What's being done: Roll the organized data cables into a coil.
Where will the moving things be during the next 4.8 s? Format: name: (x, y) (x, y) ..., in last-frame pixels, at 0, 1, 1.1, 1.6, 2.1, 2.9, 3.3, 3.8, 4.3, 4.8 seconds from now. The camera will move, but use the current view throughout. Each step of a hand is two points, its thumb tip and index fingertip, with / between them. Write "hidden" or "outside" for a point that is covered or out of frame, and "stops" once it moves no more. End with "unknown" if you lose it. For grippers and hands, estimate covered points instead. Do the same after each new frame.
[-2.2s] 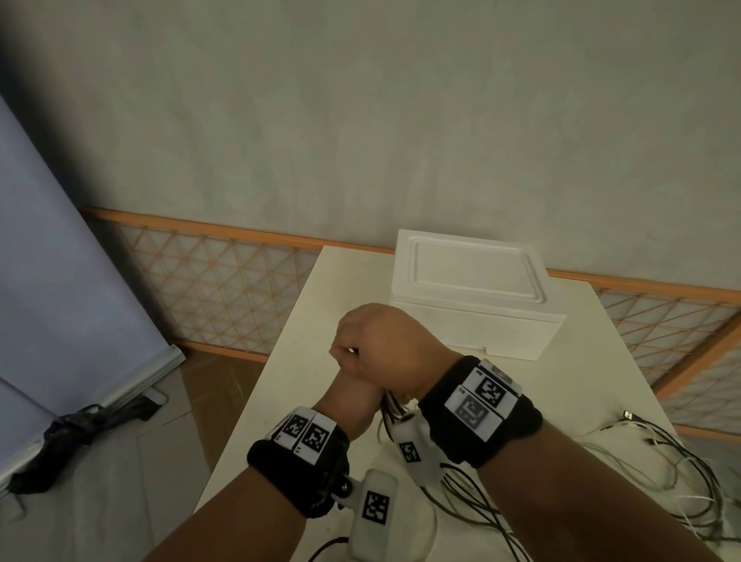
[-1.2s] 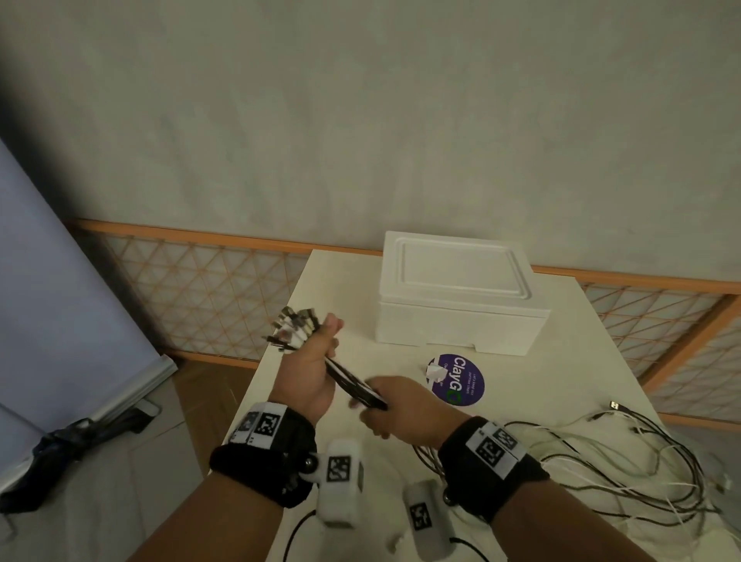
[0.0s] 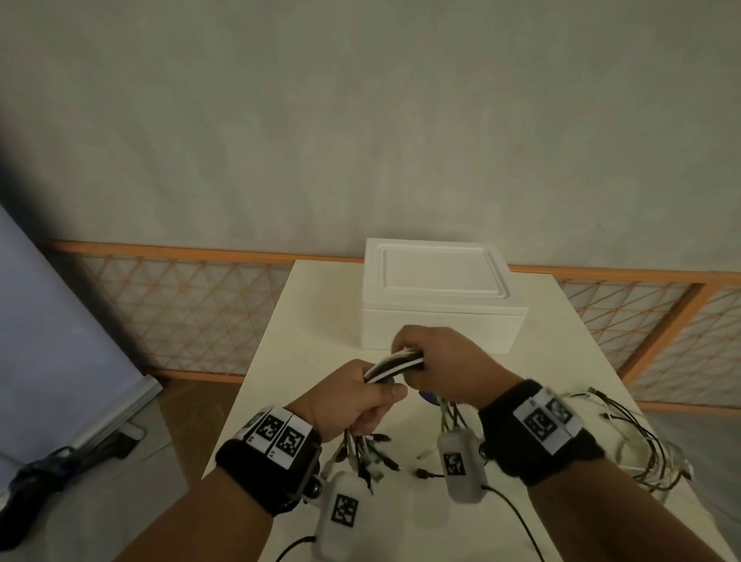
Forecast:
bundle of black and white data cables: (391, 365) (361, 407) (360, 412) (352, 423) (359, 425) (359, 411) (369, 402) (368, 396) (367, 424) (373, 409)
left hand: (405, 391)/(381, 407) (382, 363)/(395, 331) (383, 367)/(397, 340) (359, 371)/(357, 336) (365, 373)/(356, 347) (348, 404)/(334, 402) (311, 395)/(303, 397) (357, 396)/(359, 397) (349, 415)/(343, 417) (315, 398)/(308, 397)
right hand: (403, 375)/(391, 358) (357, 408)/(351, 399) (354, 412)/(352, 405) (372, 441)/(372, 436) (363, 436)/(378, 427) (370, 434)/(378, 414) (474, 425)/(472, 419) (374, 406)/(372, 384) (388, 434)/(387, 438) (481, 448)/(474, 443)

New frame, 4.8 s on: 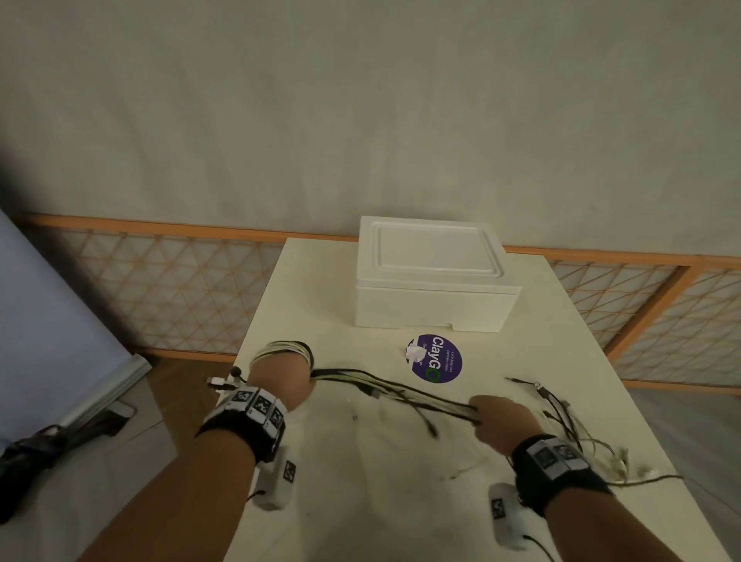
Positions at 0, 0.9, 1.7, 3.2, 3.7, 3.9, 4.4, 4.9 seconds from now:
bundle of black and white data cables: (368, 384) (389, 376) (433, 353) (373, 366) (396, 398) (409, 400) (436, 396) (420, 387)
left hand: (310, 373)/(303, 372) (371, 371)/(368, 368) (483, 375)/(458, 393) (394, 373)/(398, 381) (419, 449)/(389, 424) (414, 429)/(404, 423) (447, 426)/(441, 431) (443, 422)/(433, 425)
right hand: (473, 420)/(466, 416) (411, 387)/(410, 383) (394, 330)/(404, 330) (424, 420)/(433, 410) (443, 398)/(447, 389) (439, 395)/(439, 385) (445, 373)/(424, 358) (420, 371)/(410, 352)

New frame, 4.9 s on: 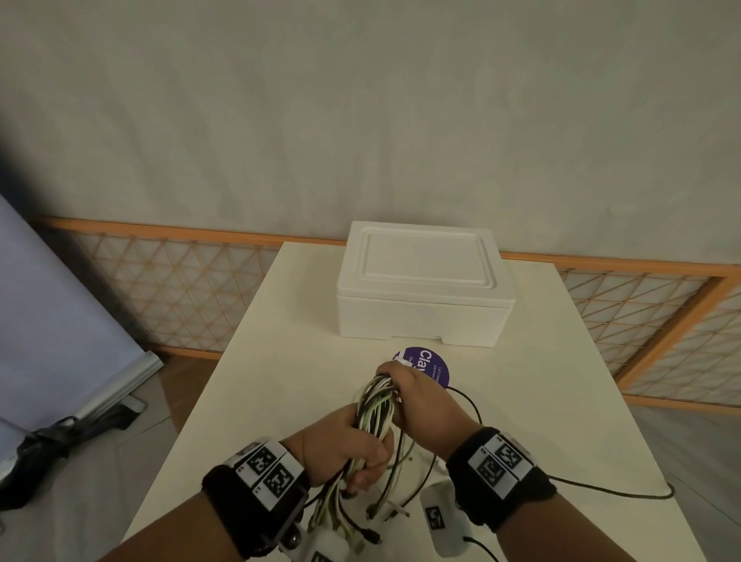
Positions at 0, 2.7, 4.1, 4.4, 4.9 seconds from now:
bundle of black and white data cables: (374, 414) (340, 380) (341, 419) (341, 427) (357, 412)
left hand: (386, 458)/(375, 460) (370, 370)/(368, 386) (380, 393)/(365, 414) (375, 376)/(381, 422) (377, 447)/(370, 451)
right hand: (382, 394)/(374, 373) (361, 436)/(366, 438) (363, 435)/(362, 408) (352, 393)/(353, 399) (366, 421)/(349, 402)

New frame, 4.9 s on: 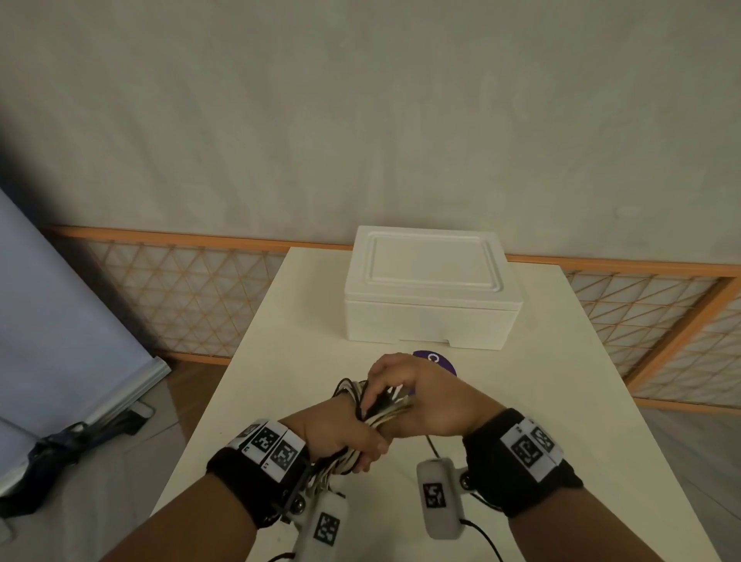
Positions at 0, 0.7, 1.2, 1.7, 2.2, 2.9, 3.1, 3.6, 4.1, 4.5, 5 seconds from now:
bundle of black and white data cables: (368, 415) (357, 398) (335, 387) (334, 389) (338, 388) (337, 421) (343, 413) (343, 402) (326, 381) (339, 406) (347, 400)
left hand: (388, 450)/(381, 453) (382, 416)/(378, 416) (355, 367)/(367, 368) (346, 360)/(352, 365) (352, 360)/(362, 387) (374, 389)/(366, 427) (378, 434)/(365, 440) (375, 395)/(366, 407) (357, 374)/(356, 404) (361, 365)/(353, 382) (374, 374)/(376, 396)
right hand: (378, 424)/(360, 405) (376, 392)/(356, 407) (361, 424)/(366, 429) (356, 417)/(365, 410) (359, 421)/(364, 425) (371, 412)/(372, 413) (379, 394)/(383, 400) (380, 411)/(385, 423) (374, 425)/(374, 425) (378, 450)/(381, 451) (377, 450)/(377, 455)

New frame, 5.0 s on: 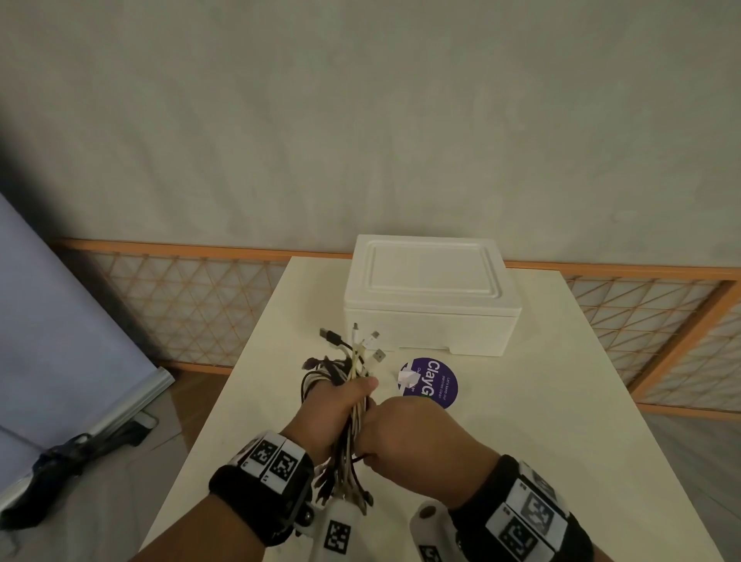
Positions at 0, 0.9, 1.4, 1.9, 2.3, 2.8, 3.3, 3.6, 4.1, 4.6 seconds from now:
bundle of black and white data cables: (345, 408) (356, 437) (350, 423) (338, 446) (363, 458) (373, 451) (362, 453) (368, 437) (340, 427) (334, 417)
left hand: (372, 382)/(374, 404) (392, 443)/(381, 448) (381, 425)/(372, 435) (379, 424)/(362, 436) (384, 485)/(380, 486) (392, 481)/(385, 488) (375, 394)/(379, 466) (386, 458)/(382, 427) (341, 430)/(335, 430) (332, 430)/(347, 406)
right hand: (376, 458)/(375, 463) (369, 401)/(372, 388) (403, 371)/(392, 372) (377, 433)/(335, 372) (367, 467)/(341, 423) (373, 462)/(370, 422) (377, 439)/(382, 424) (388, 437)/(385, 415) (357, 424)/(353, 350) (329, 420)/(329, 381)

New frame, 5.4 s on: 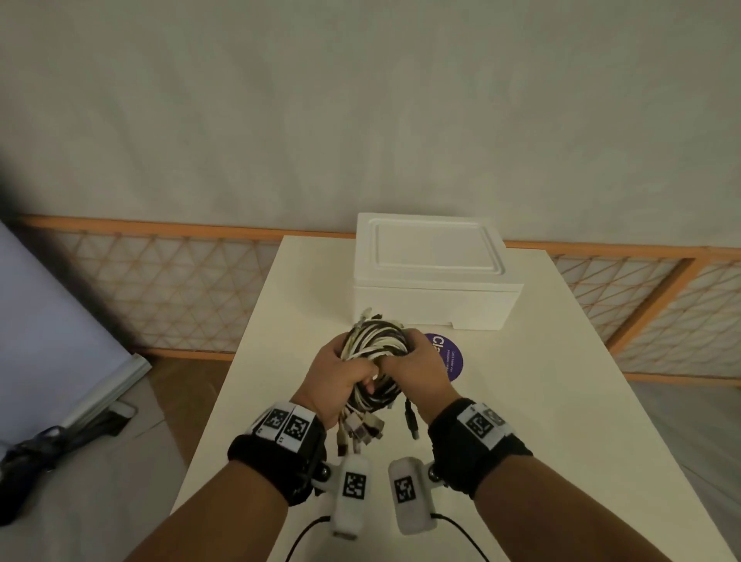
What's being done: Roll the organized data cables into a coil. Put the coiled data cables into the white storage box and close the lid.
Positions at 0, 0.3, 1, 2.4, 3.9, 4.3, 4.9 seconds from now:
bundle of black and white data cables: (374, 363) (376, 376) (380, 399) (378, 371) (328, 380) (325, 372) (403, 319)
white storage box drawer: (435, 307) (435, 307) (435, 307) (435, 307) (438, 306) (445, 323) (485, 335)
left hand: (373, 372)/(378, 358) (374, 382)/(377, 375) (383, 391)/(382, 387) (386, 387)/(389, 373) (346, 389)/(335, 388) (342, 380)/(338, 374) (405, 336)/(403, 307)
right hand: (376, 362)/(382, 339) (369, 387)/(370, 371) (379, 361)/(378, 347) (382, 373)/(378, 365) (426, 316)/(426, 314) (432, 331)/(431, 331) (397, 330)/(410, 274)

